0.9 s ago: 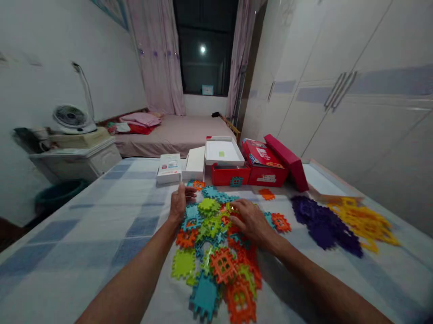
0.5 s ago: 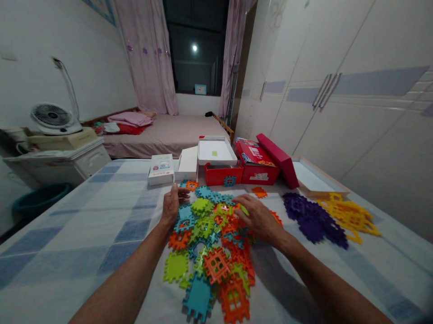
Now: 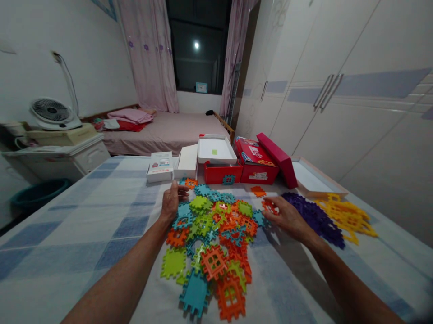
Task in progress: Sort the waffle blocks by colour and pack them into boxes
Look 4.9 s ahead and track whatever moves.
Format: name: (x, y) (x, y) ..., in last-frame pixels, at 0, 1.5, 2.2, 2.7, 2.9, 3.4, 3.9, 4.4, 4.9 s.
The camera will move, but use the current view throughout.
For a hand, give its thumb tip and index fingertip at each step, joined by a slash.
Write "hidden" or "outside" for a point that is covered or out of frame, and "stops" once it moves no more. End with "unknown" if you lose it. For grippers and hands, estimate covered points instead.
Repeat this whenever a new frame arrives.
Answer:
orange cutout waffle block: (271, 208) (245, 208) (239, 208) (258, 188) (250, 194) stops
right hand: (263, 209)/(260, 199) (248, 206)/(249, 211) (237, 214)/(238, 207) (252, 191)/(254, 187) (256, 185)/(258, 179) (218, 223)/(225, 218) (220, 206)/(219, 201) (235, 217)/(235, 217) (226, 238)/(224, 233)

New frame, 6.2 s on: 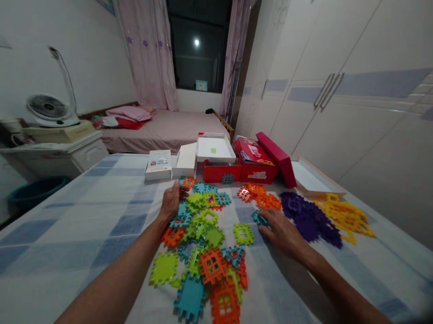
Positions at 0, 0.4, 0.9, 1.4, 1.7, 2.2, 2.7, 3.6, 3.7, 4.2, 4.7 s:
orange window waffle block: (212, 265) (212, 265) (212, 265) (212, 265) (212, 265) (212, 265) (213, 269) (243, 225) (253, 204) hidden hidden
solid teal waffle block: (260, 218) (245, 212) (215, 208) (215, 208) (215, 208) (215, 208) hidden hidden hidden hidden hidden
teal arch waffle block: (233, 256) (233, 256) (228, 253) (231, 251) (233, 217) (228, 213) (228, 213) hidden hidden hidden hidden
orange frame waffle block: hidden hidden hidden hidden (236, 270) (236, 270) (236, 270) (236, 270) (236, 270) (234, 270) (243, 257)
green window waffle block: hidden hidden hidden hidden hidden hidden hidden (228, 281) (228, 281) (228, 281) (242, 266)
right hand: (261, 226)/(257, 218) (249, 213)/(247, 213) (233, 263)/(225, 249) (242, 263)/(229, 252) (235, 223)/(229, 210) (249, 270)/(246, 256) (214, 269)/(214, 267) (250, 217)/(246, 207) (257, 202)/(253, 197) (245, 278)/(242, 266) (248, 254)/(252, 254)

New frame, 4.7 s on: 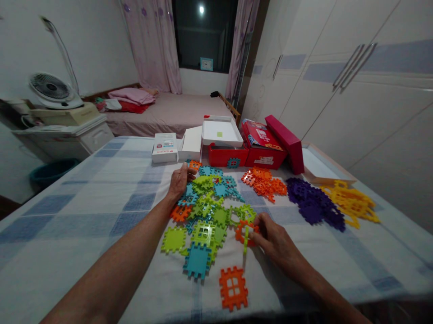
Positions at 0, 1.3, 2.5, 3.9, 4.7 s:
orange window waffle block: (233, 288) (228, 281) (273, 176) hidden hidden
left hand: (187, 161)/(196, 175) (188, 162)/(195, 175) (185, 160)/(194, 173) (175, 159)/(185, 165) (176, 161)/(185, 165)
right hand: (251, 232)/(255, 232) (228, 285)/(230, 275) (273, 173)/(272, 170) (219, 193)/(221, 188) (224, 171)/(221, 173)

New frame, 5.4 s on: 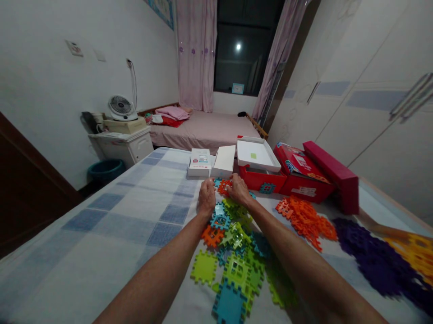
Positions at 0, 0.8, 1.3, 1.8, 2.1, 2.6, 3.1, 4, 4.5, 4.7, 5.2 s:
orange waffle block: (213, 236) (212, 239) (222, 237) (297, 205) hidden hidden hidden hidden hidden hidden hidden
orange cutout waffle block: (225, 187) (212, 234) (225, 233) hidden hidden hidden hidden hidden hidden hidden hidden
solid teal waffle block: hidden hidden hidden (260, 244) (260, 244) (260, 244) (260, 244) (265, 248) (251, 193) (246, 194) (248, 200)
left hand: (209, 179)/(215, 180) (203, 177)/(211, 180) (204, 176)/(212, 180) (205, 177)/(214, 181) (205, 177)/(214, 181) (207, 176)/(214, 182) (208, 177)/(216, 183) (212, 178)/(218, 184) (234, 192)/(236, 192) (235, 192)/(237, 192) (237, 194)/(242, 195)
right hand: (231, 184)/(230, 179) (223, 237)/(218, 237) (235, 234)/(230, 237) (310, 197)/(307, 187) (279, 236)/(278, 227) (286, 228)/(286, 234) (277, 241)/(275, 234) (272, 253)/(268, 246) (250, 188)/(250, 189) (246, 190)/(246, 191) (245, 201)/(245, 199)

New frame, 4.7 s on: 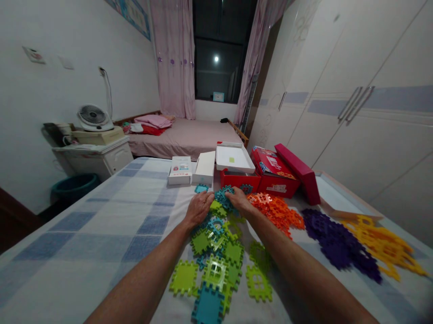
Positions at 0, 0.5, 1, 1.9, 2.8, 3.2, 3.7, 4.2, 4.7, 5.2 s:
solid teal waffle block: (226, 197) (228, 203) (236, 194) (228, 199) hidden hidden hidden hidden hidden hidden
left hand: (215, 196)/(217, 196) (216, 198)/(222, 199) (217, 196)/(222, 200) (220, 202)/(225, 211) (209, 195)/(213, 193) (199, 187)/(203, 191) (200, 187)/(205, 194) (217, 201)/(217, 215) (224, 209)/(224, 223) (218, 197)/(220, 209)
right hand: (226, 194)/(226, 195) (225, 204)/(225, 202) (235, 189)/(237, 191) (246, 224)/(245, 223) (255, 199)/(250, 198) (270, 262)/(263, 252) (238, 264)/(234, 252) (240, 216)/(236, 216) (245, 218)/(247, 226) (234, 200)/(233, 208)

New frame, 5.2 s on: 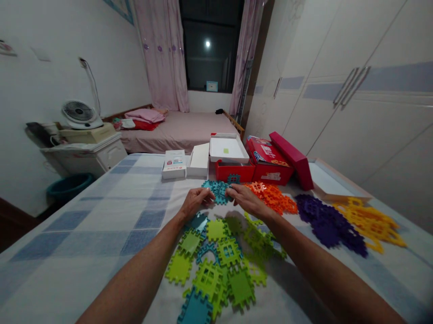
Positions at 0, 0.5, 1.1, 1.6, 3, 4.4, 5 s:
solid teal waffle block: (196, 309) (196, 309) (196, 309) (196, 309) (196, 309) (196, 309) (207, 296)
green frame waffle block: (247, 213) (247, 213) (247, 213) (257, 221) (292, 233) stops
solid green waffle block: (216, 230) (216, 230) (216, 230) (216, 230) (216, 230) (256, 241) (256, 242)
left hand: (212, 188)/(214, 199) (209, 185)/(211, 196) (208, 185)/(211, 196) (209, 185)/(211, 196) (208, 185)/(210, 196) (204, 182)/(208, 191) (204, 182)/(208, 192)
right hand: (228, 189)/(227, 197) (242, 228)/(240, 231) (249, 245)/(247, 237) (251, 242)/(247, 225) (234, 254)/(236, 239) (256, 247)/(251, 238) outside/(201, 287)

